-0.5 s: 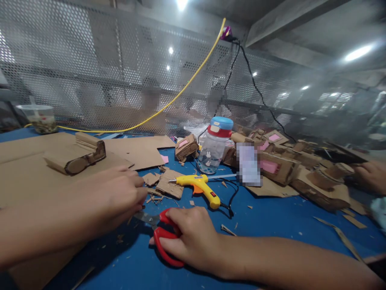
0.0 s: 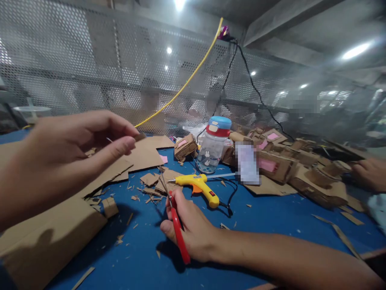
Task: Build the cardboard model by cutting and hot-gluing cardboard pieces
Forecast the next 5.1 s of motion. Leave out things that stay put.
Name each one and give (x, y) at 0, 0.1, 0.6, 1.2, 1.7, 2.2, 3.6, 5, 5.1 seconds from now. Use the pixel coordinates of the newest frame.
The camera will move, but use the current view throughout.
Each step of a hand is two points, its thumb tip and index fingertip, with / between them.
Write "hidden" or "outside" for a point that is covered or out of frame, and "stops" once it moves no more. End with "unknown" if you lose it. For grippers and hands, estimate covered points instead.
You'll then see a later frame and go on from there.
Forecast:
red-handled scissors: (174, 214) (176, 216) (179, 213) (175, 211) (174, 212) (144, 227) (154, 232) stops
cardboard model with rounded end: (76, 157) (76, 157) (76, 157) (76, 157) (76, 157) (71, 157) (88, 196) (125, 200) (130, 201)
tiny cardboard piece: hidden (150, 155) (166, 181) (164, 180) (150, 181) hidden (124, 160) (107, 199) (123, 195)
right hand: (153, 228)/(166, 211) (153, 227)/(166, 212) (160, 217)/(164, 212) (164, 216)/(169, 218) (157, 212)/(171, 215) (150, 232)/(153, 219) (124, 221)/(131, 175) (132, 182)/(137, 189) (133, 184)/(137, 189)

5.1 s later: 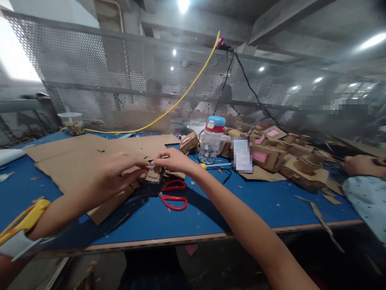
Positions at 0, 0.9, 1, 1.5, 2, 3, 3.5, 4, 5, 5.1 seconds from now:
yellow hot glue gun: (202, 168) (202, 168) (202, 168) (202, 168) (195, 170) (195, 164) (203, 160) (198, 168) stops
tiny cardboard piece: (149, 167) (149, 170) (149, 170) (147, 171) (139, 176) (154, 181) (151, 162) (163, 160) (164, 163) (164, 163)
left hand: (143, 171)/(148, 171) (147, 172)/(151, 176) (148, 172)/(151, 176) (140, 176)/(147, 177) (135, 177)/(137, 175) (147, 191)/(155, 186) (151, 161)/(152, 163) (164, 157)/(165, 166) (167, 160)/(161, 171) (166, 161)/(161, 171)
right hand: (152, 164)/(154, 168) (150, 164)/(152, 167) (150, 164)/(153, 167) (147, 170)/(149, 167) (197, 178)/(202, 176) (189, 175)/(186, 167) (191, 171)/(193, 166) (184, 180)/(186, 175) (186, 177)/(184, 171) (187, 177)/(184, 169)

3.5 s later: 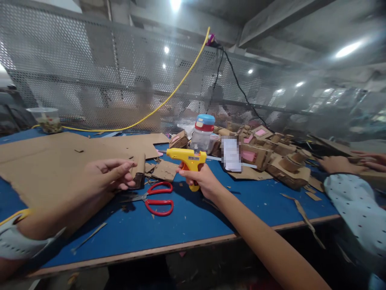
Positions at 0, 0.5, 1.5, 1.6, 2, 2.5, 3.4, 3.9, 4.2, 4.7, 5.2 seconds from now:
yellow hot glue gun: (190, 160) (181, 169) (180, 170) (181, 170) (181, 170) (181, 171) (190, 160) (186, 164) (179, 159) (176, 158) (185, 170)
tiny cardboard piece: (133, 164) (146, 161) (146, 164) (146, 164) (146, 164) (146, 165) (147, 166) (125, 148) stops
left hand: (132, 163)/(135, 164) (146, 158)/(149, 168) (148, 161)/(144, 173) (148, 162)/(144, 173) (147, 162)/(144, 172) (147, 162)/(147, 173) (148, 162)/(150, 174) (127, 146)/(129, 150) (124, 148)/(126, 151) (125, 151)/(128, 154) (124, 148)/(129, 151)
right hand: (177, 173)/(180, 167) (169, 183)/(172, 177) (171, 180)/(170, 173) (172, 179)/(170, 170) (171, 178)/(172, 169) (172, 178)/(175, 167) (180, 165)/(184, 169) (183, 164)/(186, 168) (176, 163)/(180, 168) (174, 161)/(182, 171) (189, 165)/(197, 178)

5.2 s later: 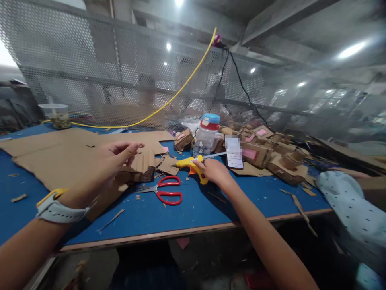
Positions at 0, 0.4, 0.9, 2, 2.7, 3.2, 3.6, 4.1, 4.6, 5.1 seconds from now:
yellow hot glue gun: (192, 166) (201, 172) stops
cardboard model with rounded end: (139, 168) (140, 166) (146, 146) (155, 145) stops
tiny cardboard piece: (141, 146) (136, 143) (128, 137) (146, 149) stops
left hand: (140, 144)/(143, 147) (138, 140)/(139, 144) (128, 138)/(131, 138) (145, 157)/(147, 149) (143, 157)/(148, 151) (143, 160)/(148, 150) (143, 160)/(150, 149) (138, 162)/(150, 147) (141, 165)/(150, 149) (140, 165)/(150, 146)
right hand: (195, 161)/(202, 174) (162, 154)/(140, 150) (156, 156)/(151, 148) (157, 163)/(158, 157) stops

